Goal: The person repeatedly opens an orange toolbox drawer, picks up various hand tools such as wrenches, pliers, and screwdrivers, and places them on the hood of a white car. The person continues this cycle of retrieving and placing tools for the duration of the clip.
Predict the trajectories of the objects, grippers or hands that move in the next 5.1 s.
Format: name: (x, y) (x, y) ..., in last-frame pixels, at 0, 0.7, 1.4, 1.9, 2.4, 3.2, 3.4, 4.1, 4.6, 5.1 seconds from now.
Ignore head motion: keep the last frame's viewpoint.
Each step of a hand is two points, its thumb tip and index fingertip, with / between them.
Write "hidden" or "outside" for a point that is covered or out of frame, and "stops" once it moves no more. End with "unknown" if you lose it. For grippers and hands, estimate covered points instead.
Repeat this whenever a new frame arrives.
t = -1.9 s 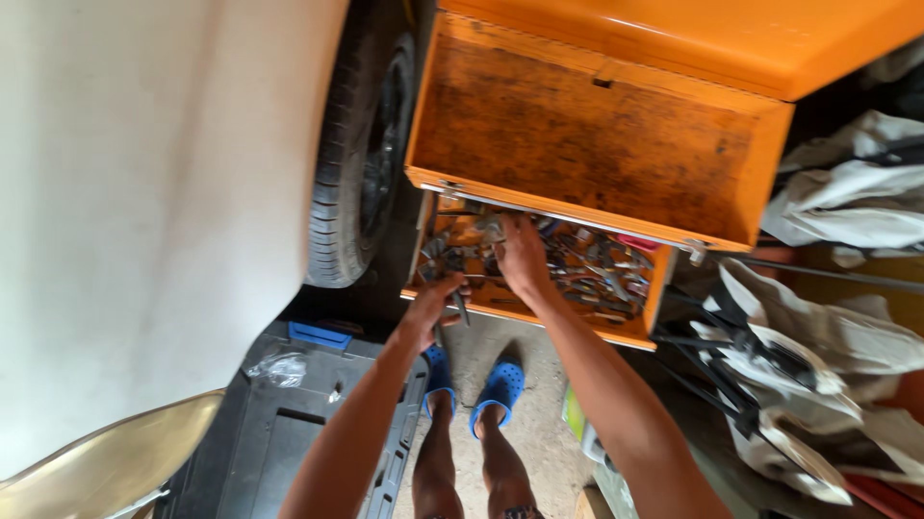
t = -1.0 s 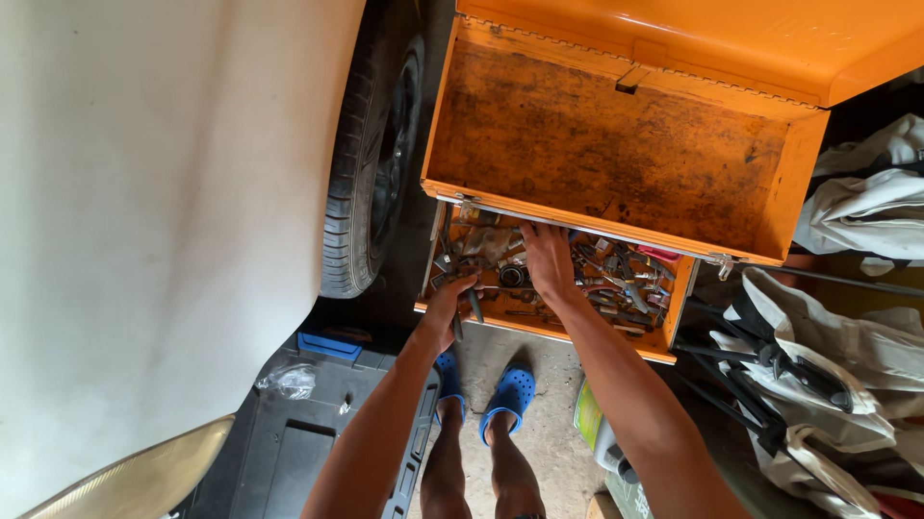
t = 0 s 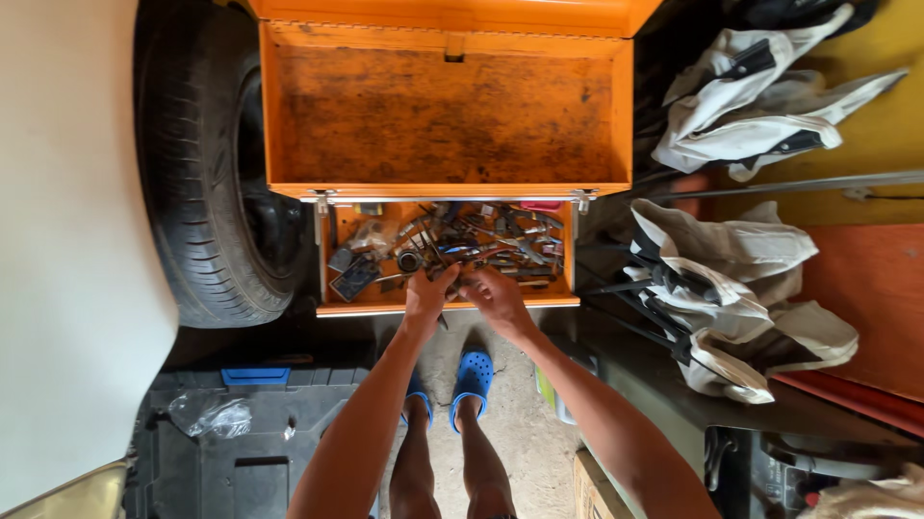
bunch of dark long-nose pliers: (436, 275) (426, 302) (443, 296) (509, 280) (429, 244) (443, 213) (429, 218) (109, 290) outside outside
circlip pliers with black handles: hidden hidden (513, 281) (592, 269) (686, 257) (597, 201) (604, 192) (311, 195) outside outside
left hand: (455, 266)/(452, 263) (445, 302)/(443, 300) (459, 293)/(467, 293) (542, 303)/(544, 299) (456, 253)/(463, 231) (474, 219)/(500, 211) (465, 221)/(481, 214) (124, 287)/(191, 262) outside outside
right hand: (466, 289)/(466, 281) (536, 261)/(537, 251) (562, 327)/(544, 325) (616, 332)/(576, 320) (644, 352)/(593, 305) (554, 312)/(526, 268) (545, 268)/(526, 252) (278, 279)/(307, 238) outside outside

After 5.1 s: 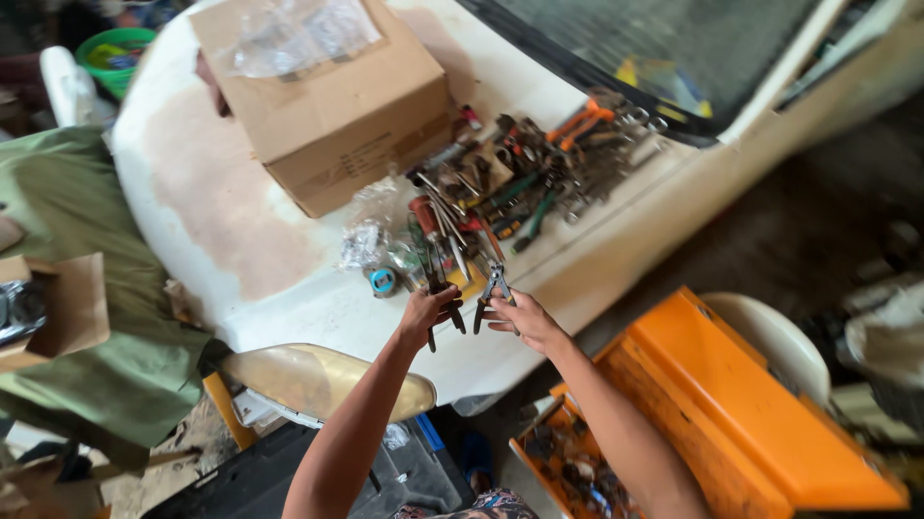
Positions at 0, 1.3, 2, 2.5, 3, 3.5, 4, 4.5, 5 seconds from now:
bunch of dark long-nose pliers: (439, 290) (445, 189) (395, 238) (395, 242) (394, 240) (395, 248) (402, 228) stops
circlip pliers with black handles: (495, 288) (488, 164) (416, 215) (414, 229) (416, 231) (416, 233) (408, 231) hidden hidden
left hand: (453, 287)/(454, 289) (458, 181)/(458, 185) (404, 236)/(403, 235) (399, 238)/(388, 237) (389, 236)/(380, 238) (389, 254)/(379, 237) (398, 252)/(377, 233) (428, 273)/(405, 242) (574, 348)/(569, 311)
right hand: (495, 300)/(488, 295) (500, 167)/(495, 164) (430, 214)/(424, 211) (421, 226)/(419, 217) (440, 232)/(418, 215) (437, 237)/(419, 225) (428, 255)/(421, 231) (459, 284)/(467, 250) (603, 383)/(628, 356)

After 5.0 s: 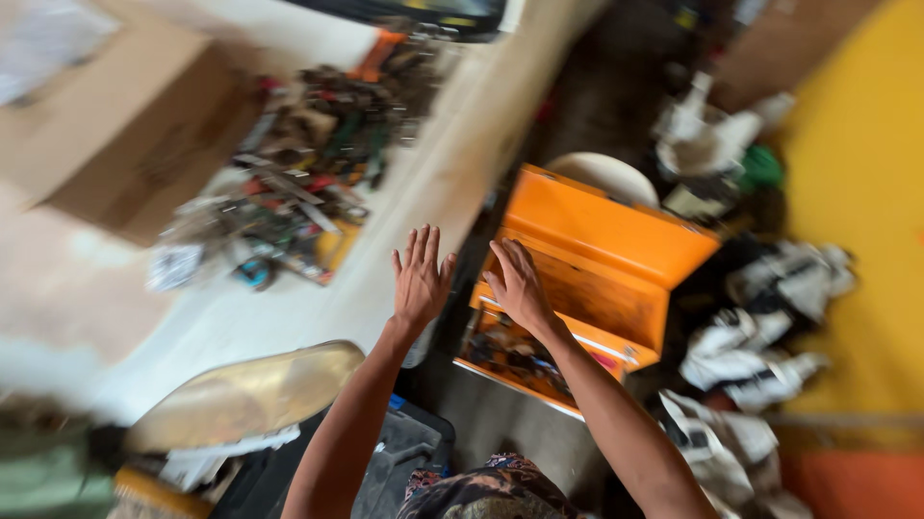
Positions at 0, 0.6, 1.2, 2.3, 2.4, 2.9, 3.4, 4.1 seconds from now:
left hand: (451, 257)/(433, 229) (585, 298)/(576, 267) (572, 318)/(560, 290) (494, 351)/(496, 346) (492, 348)/(493, 344) (509, 357)/(511, 357) (518, 349)/(515, 348) (539, 349)/(539, 351)
right hand: (487, 273)/(496, 242) (627, 336)/(647, 309) (629, 354)/(645, 327) (558, 374)/(557, 367) (557, 367)/(556, 359) (559, 368)/(556, 361) (557, 360)/(560, 358) (539, 358)/(542, 352)

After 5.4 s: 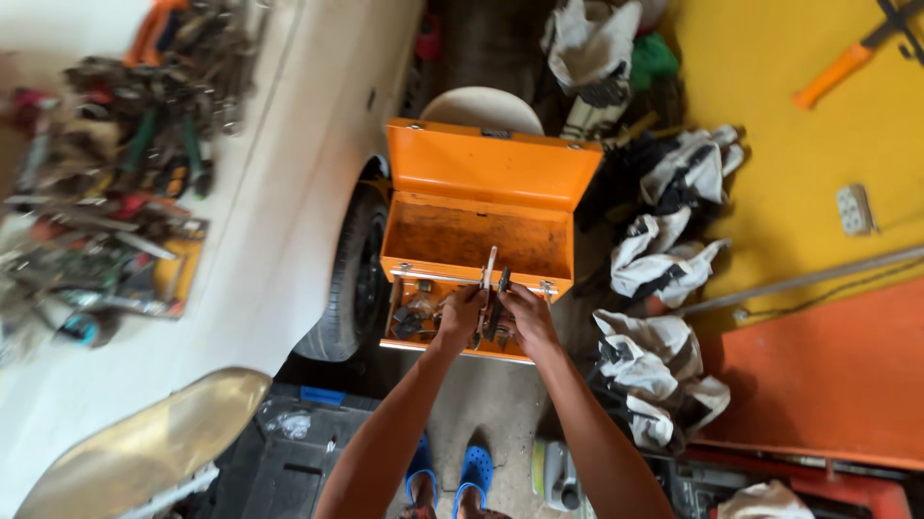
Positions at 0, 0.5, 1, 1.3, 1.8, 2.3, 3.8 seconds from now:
slim pale metal tool: (488, 280) (433, 266) (332, 268) (247, 291) (137, 312) (67, 294) (19, 299)
dark metal socket tool: (500, 300) (444, 281) (346, 288) (260, 301) (169, 295) (64, 274) (50, 285)
left hand: (484, 292)/(492, 295) (433, 278)/(439, 273) (333, 276)/(334, 273) (250, 296)/(254, 293) (127, 306)/(130, 310) (56, 284)/(54, 291) (54, 304)/(42, 291)
right hand: (503, 294)/(499, 291) (443, 281)/(445, 266) (344, 278)/(348, 265) (260, 302)/(261, 280) (166, 295)/(168, 280) (73, 269)/(61, 262) (78, 273)/(56, 249)

